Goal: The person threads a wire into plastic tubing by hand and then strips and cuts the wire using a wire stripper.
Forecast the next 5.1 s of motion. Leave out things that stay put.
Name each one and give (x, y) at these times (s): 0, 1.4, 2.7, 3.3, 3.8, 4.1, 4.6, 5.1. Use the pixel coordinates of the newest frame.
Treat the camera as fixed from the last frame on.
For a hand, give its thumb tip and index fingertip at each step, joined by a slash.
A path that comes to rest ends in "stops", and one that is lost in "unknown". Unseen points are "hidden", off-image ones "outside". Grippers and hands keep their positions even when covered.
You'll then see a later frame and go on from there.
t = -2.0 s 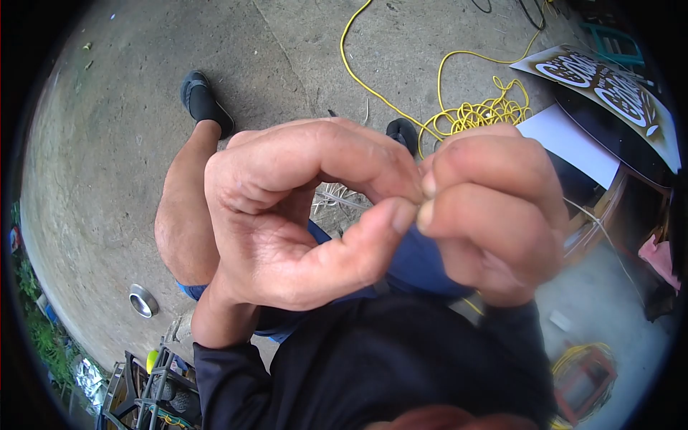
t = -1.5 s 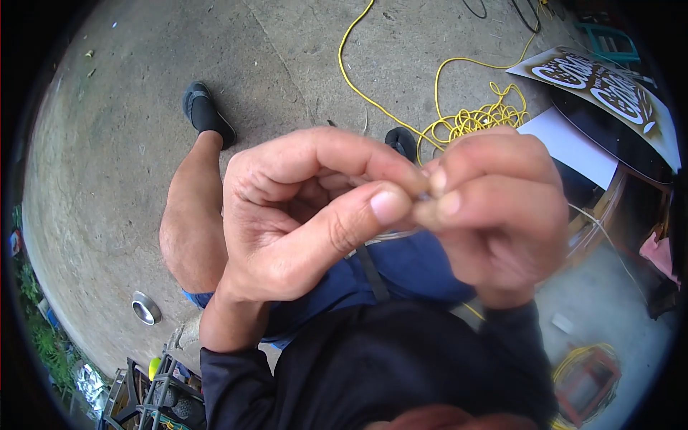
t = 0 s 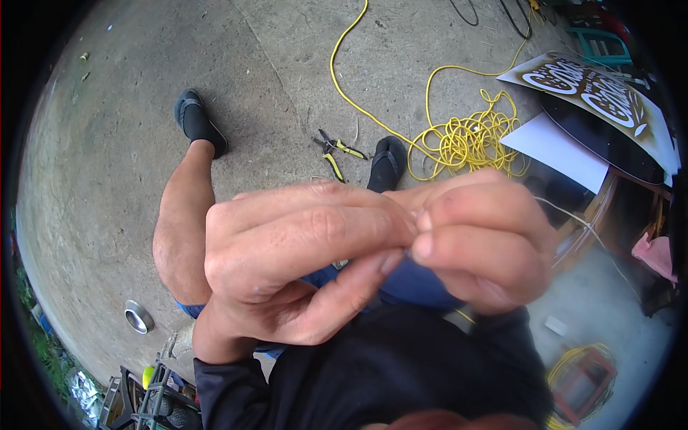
thin wire with clear plastic sleeve: hidden hidden (420, 211) (416, 234) (413, 254) (404, 269) (412, 252) hidden
left hand: (397, 255)/(396, 233) (399, 220)/(398, 212) (403, 216)/(410, 209) (402, 214)/(415, 207) (395, 209)/(406, 196) (410, 215)/(416, 201) (406, 200)/(413, 187) (412, 212)/(419, 203)
right hand: (405, 240)/(426, 230) (405, 246)/(417, 216) (415, 209)/(430, 201) (434, 227)/(430, 214) (432, 233)/(442, 226) (436, 240)/(458, 233) (431, 222)/(458, 228) (429, 234)/(446, 238)

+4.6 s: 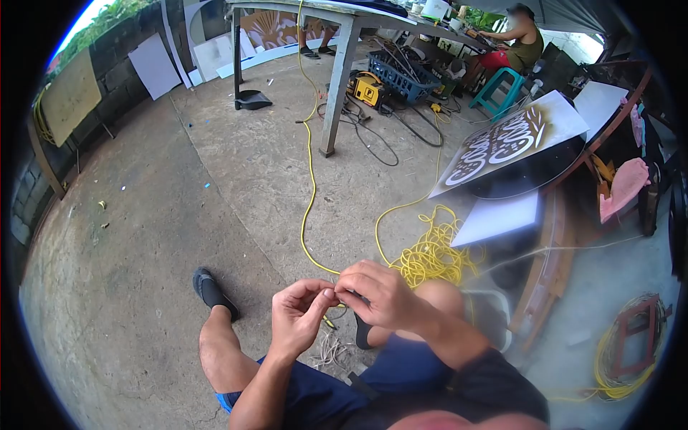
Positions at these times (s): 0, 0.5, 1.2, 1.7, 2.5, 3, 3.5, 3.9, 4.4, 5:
thin wire with clear plastic sleeve: (340, 310) hidden hidden hidden hidden hidden hidden hidden hidden (328, 318)
left hand: (331, 290)/(334, 286) (338, 296)/(343, 294) (341, 318)/(344, 314) (342, 320)/(349, 319) (337, 304)/(337, 302) (326, 303)/(322, 303) (325, 301)/(321, 304) (329, 303)/(325, 304) (329, 307)/(324, 304) (330, 282)/(329, 286)
right hand: (340, 293)/(345, 288) (348, 302)/(350, 298) (350, 317)/(350, 316) (345, 322)/(341, 321) (345, 303)/(340, 298) (343, 303)/(343, 304) (340, 304)/(338, 301) (337, 306)/(340, 303) (339, 306)/(345, 307) (334, 295)/(341, 291)

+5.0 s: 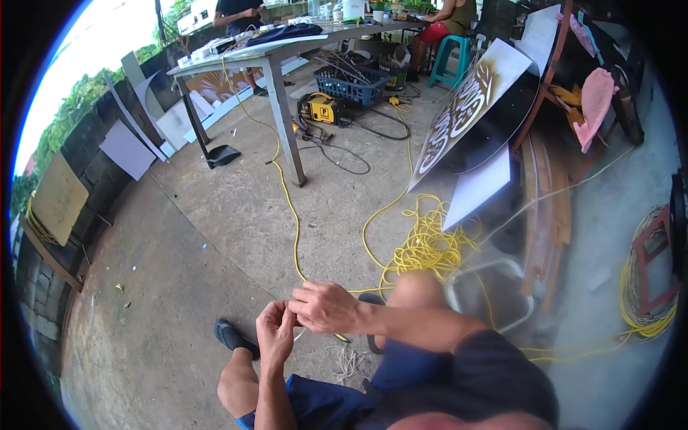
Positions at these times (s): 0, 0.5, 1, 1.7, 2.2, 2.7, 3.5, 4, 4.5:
thin wire with clear plastic sleeve: (299, 334) hidden hidden (287, 310) (290, 305) (286, 313) (293, 316) (289, 306) (293, 310)
left hand: (293, 305)/(296, 308) (271, 301)/(281, 311) (288, 311)/(286, 313) (285, 317)/(285, 315) (286, 316)/(284, 313) (287, 322)/(284, 322) (294, 331)/(271, 302) (289, 310)/(298, 308) (287, 311)/(292, 310)
right hand: (299, 314)/(302, 310) (292, 307)/(295, 306) (299, 310)/(296, 307) (296, 314)/(290, 309) (296, 313)/(292, 311) (304, 313)/(294, 311) (311, 315)/(309, 316) (296, 311)/(291, 301) (302, 308)/(298, 306)

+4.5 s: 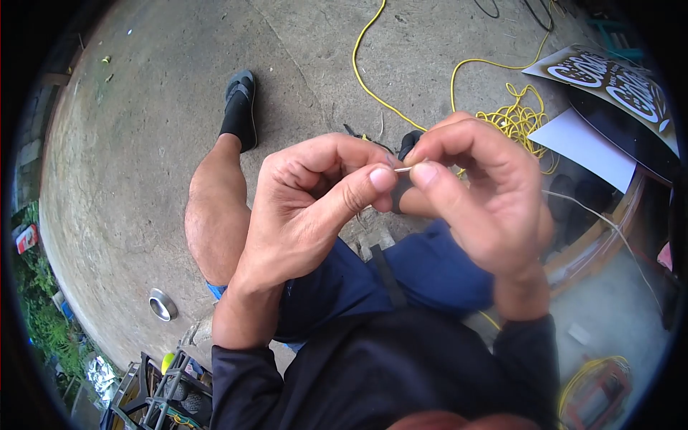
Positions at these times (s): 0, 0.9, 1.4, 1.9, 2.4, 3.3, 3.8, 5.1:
yellow-handled wire stripper: (360, 138) (360, 138) (360, 138) (360, 138) (360, 138) (360, 138) (351, 153) (408, 88)
thin wire with clear plastic sleeve: (401, 170) (394, 170) (386, 165) (357, 128) (230, 106) (209, 123) (218, 109) (253, 13)
left hand: (389, 169)/(395, 166) (394, 180)/(395, 178) (376, 168)/(382, 162) (338, 134)/(349, 138) (212, 123)/(236, 128) (198, 128)/(207, 144) (204, 116)/(220, 132) (233, 39)/(260, 15)
right hand: (424, 177)/(418, 167) (411, 165)/(413, 150) (396, 173)/(399, 151) (418, 128)/(415, 119) (370, 149)/(382, 135) (358, 169)/(368, 157) (347, 165)/(352, 166) (415, 153)/(430, 22)

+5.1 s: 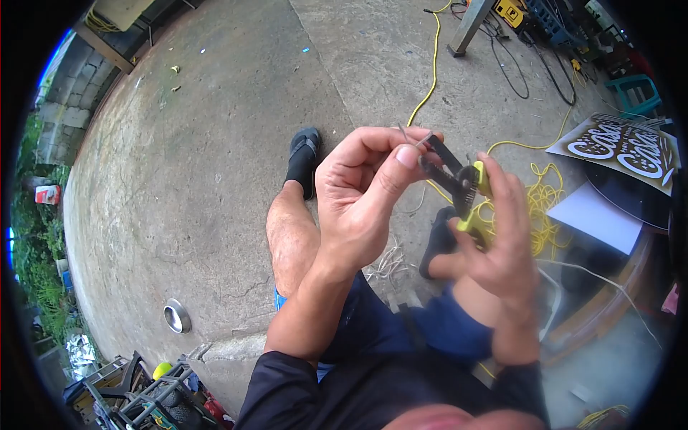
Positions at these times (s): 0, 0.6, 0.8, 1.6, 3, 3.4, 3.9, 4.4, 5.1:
yellow-handled wire stripper: (464, 187) (456, 191) (452, 194) (444, 206) (441, 203) (447, 199) (437, 197) (443, 200) (446, 192)
thin wire with clear plastic sleeve: (415, 143) (421, 167) (424, 170) (406, 165) (398, 165) (406, 160) (398, 161) (406, 156) (413, 153)
left hand: (406, 154)/(415, 143) (410, 174)/(414, 165) (411, 177)/(412, 170) (403, 178)/(400, 157) (403, 180)/(394, 173) (390, 163)/(400, 161) (388, 166)/(396, 166) (394, 161)/(400, 161) (405, 161)/(405, 152)
right hand: (461, 226)/(483, 154) (461, 234)/(474, 155) (457, 241)/(465, 164) (439, 244)/(439, 192) (444, 242)/(442, 184) (450, 236)/(452, 178) (445, 236)/(447, 171) (445, 234)/(448, 179) (451, 224)/(457, 178)

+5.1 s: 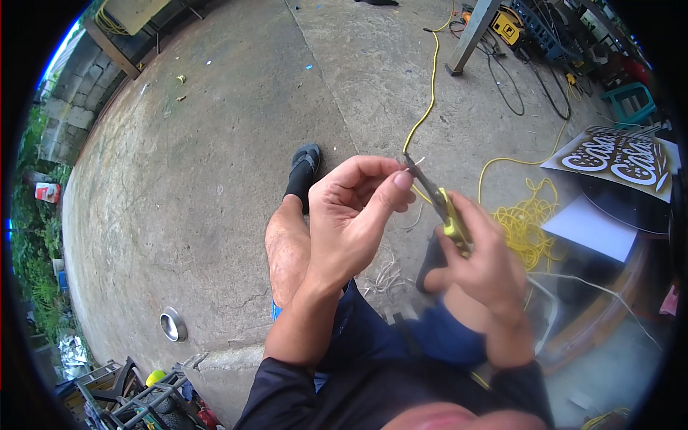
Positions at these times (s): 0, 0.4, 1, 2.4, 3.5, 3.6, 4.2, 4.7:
yellow-handled wire stripper: (440, 203) (437, 203) (430, 195) (449, 212) (472, 205) (464, 207) (459, 212) (456, 213)
thin wire with clear plastic sleeve: (411, 168) (410, 175) hidden hidden (441, 194) (444, 193) (442, 187) (440, 182)
left hand: (404, 175)/(404, 167) (408, 178)/(404, 176) (399, 163)/(402, 169) (468, 274)/(458, 186) (450, 226)/(442, 175) (442, 205)/(438, 176) (437, 206)/(426, 186) (431, 195)/(425, 184)
right hand: (445, 235)/(450, 191) (447, 237)/(451, 192) (440, 231)/(450, 193) (449, 247)/(471, 205) (455, 224)/(466, 201) (452, 219)/(466, 200) (457, 227)/(465, 203) (452, 239)/(458, 213)

